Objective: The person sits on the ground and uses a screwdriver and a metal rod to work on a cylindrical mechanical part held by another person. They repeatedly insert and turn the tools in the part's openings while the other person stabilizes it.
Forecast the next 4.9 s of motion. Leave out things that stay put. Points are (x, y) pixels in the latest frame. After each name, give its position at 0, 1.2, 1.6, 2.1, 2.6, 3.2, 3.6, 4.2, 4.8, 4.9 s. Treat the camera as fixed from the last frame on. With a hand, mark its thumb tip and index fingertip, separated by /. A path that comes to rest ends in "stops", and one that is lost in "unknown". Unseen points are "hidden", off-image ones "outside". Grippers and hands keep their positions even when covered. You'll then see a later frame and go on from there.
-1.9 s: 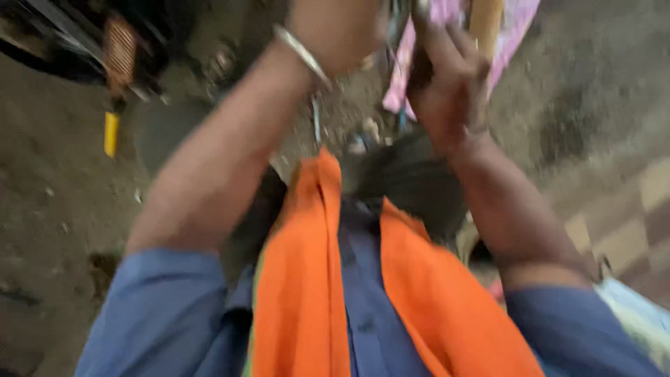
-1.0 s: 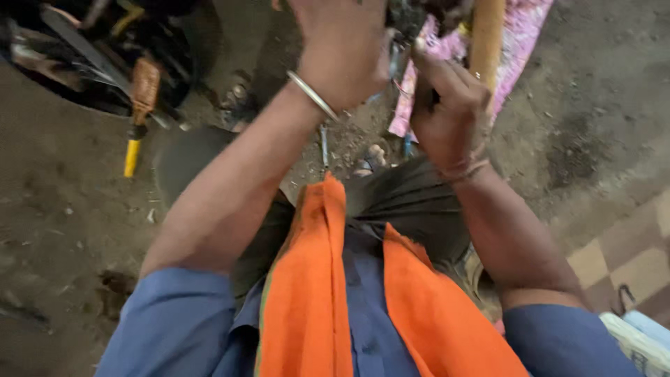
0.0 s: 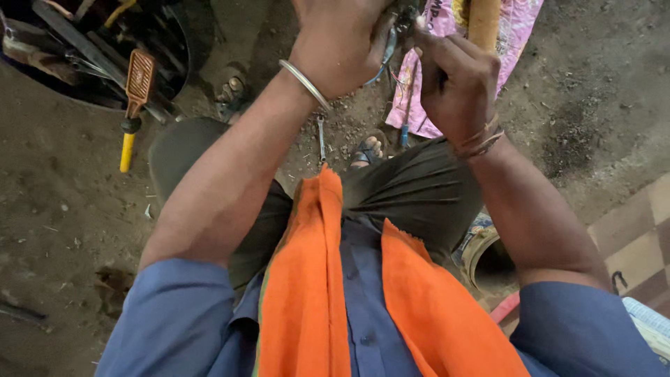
metal pipe: hidden (455, 153) (461, 154) (476, 158) (521, 166) (544, 54) (547, 33) (531, 59) (520, 44) (514, 42)
thin metal hex key: hidden (461, 36) (461, 36) (461, 36) (439, 39) (435, 34) stops
right hand: (430, 51)/(416, 41) (453, 142)/(448, 152) (442, 140)/(445, 147) (462, 169)/(458, 164) (509, 171)/(502, 178) (530, 63)/(518, 29) (522, 34)/(497, 7) (516, 67)/(517, 35) (507, 57)/(511, 27) (505, 55)/(511, 26)

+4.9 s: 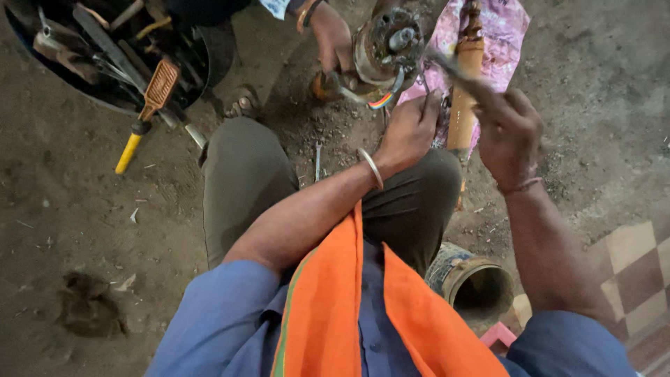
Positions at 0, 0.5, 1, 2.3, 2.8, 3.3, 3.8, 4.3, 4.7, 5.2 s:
metal pipe: (482, 94) (479, 100) (485, 99) (479, 101) (472, 165) (459, 175) (452, 153) (449, 126) (459, 138) (461, 134)
thin metal hex key: (424, 80) (423, 84) (422, 82) (421, 84) (423, 91) (425, 120) hidden hidden hidden hidden
left hand: (437, 93)/(433, 119) (436, 95)/(432, 116) (437, 95)/(434, 120) (436, 95)/(433, 123) (436, 97)/(439, 123) (409, 120)/(435, 84) (410, 116)/(429, 79) (443, 147)/(455, 122) (454, 118)/(443, 120) (455, 114)/(445, 115)
right hand: (475, 103)/(479, 83) (478, 107)/(480, 84) (476, 110)/(478, 86) (474, 112)/(476, 88) (469, 188)/(483, 163) (457, 195)/(467, 170) (450, 172)/(463, 144) (453, 151)/(460, 128) (458, 161)/(476, 154) (471, 169)/(491, 171)

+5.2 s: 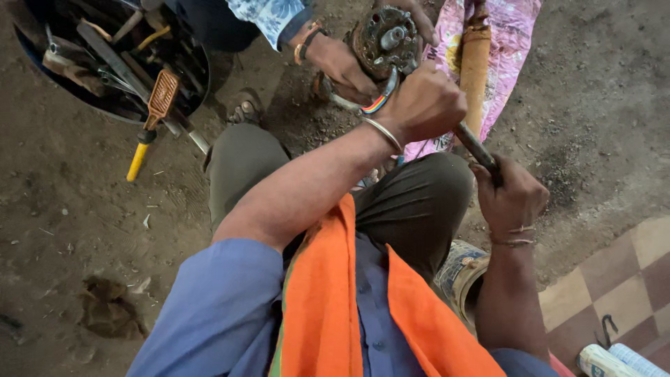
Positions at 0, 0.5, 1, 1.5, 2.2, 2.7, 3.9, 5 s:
metal pipe: (461, 129) (467, 124) (465, 119) (471, 115) (467, 115) (463, 114) (473, 121) (472, 116)
left hand: (453, 108)/(443, 109) (460, 99)/(449, 101) (460, 94)/(447, 98) (467, 83)/(453, 91) (451, 104)/(455, 84) (438, 114)/(447, 77) (437, 110)/(449, 76) (444, 107)/(443, 81)
right hand: (472, 164)/(494, 165) (479, 152)/(505, 168) (475, 151)/(509, 165) (495, 141)/(515, 158) (494, 140)/(511, 152) (492, 140)/(506, 152) (488, 143)/(511, 159) (480, 144)/(511, 154)

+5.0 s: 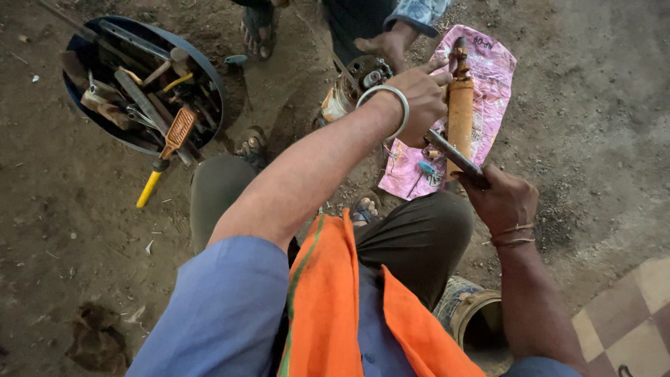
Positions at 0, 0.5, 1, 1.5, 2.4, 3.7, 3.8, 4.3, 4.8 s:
metal pipe: (446, 149) (448, 151) (449, 145) (451, 150) (448, 140) (466, 112) (468, 108) (474, 90) (475, 66)
left hand: (420, 141)/(420, 119) (426, 134)/(425, 125) (429, 129)/(429, 131) (425, 141)/(428, 134) (437, 122)/(433, 119) (460, 123)/(457, 57) (461, 121)/(453, 61) (467, 110)/(453, 37) (473, 96)/(453, 27)
right hand: (455, 174)/(484, 183) (456, 175)/(484, 184) (459, 174)/(488, 182) (457, 176)/(489, 183) (481, 161)/(498, 173) (514, 110)/(515, 123) (526, 100)/(518, 114) (604, 59)/(563, 67) (604, 11)/(558, 22)

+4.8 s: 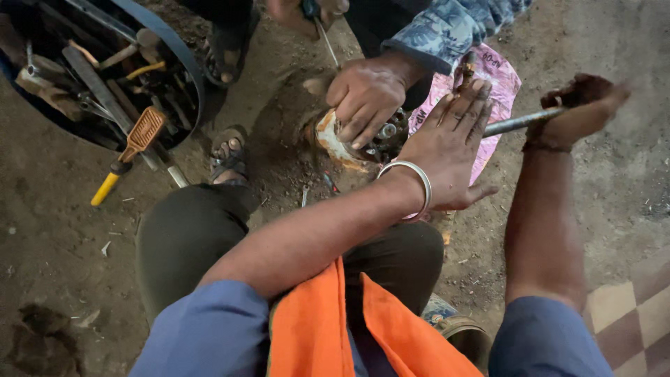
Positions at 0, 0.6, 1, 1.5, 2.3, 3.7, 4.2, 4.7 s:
metal pipe: (492, 129) (507, 80) (494, 57) (485, 49) (479, 47) (443, 90) (431, 70) (414, 62)
left hand: (494, 186)/(482, 98) (495, 176)/(500, 96) (487, 177)/(492, 124) (480, 188)/(446, 180) (471, 185)/(437, 175) (401, 179)/(359, 75) (395, 161)/(371, 96) (390, 160)/(370, 92)
right hand: (637, 90)/(585, 88) outside outside outside outside outside outside outside

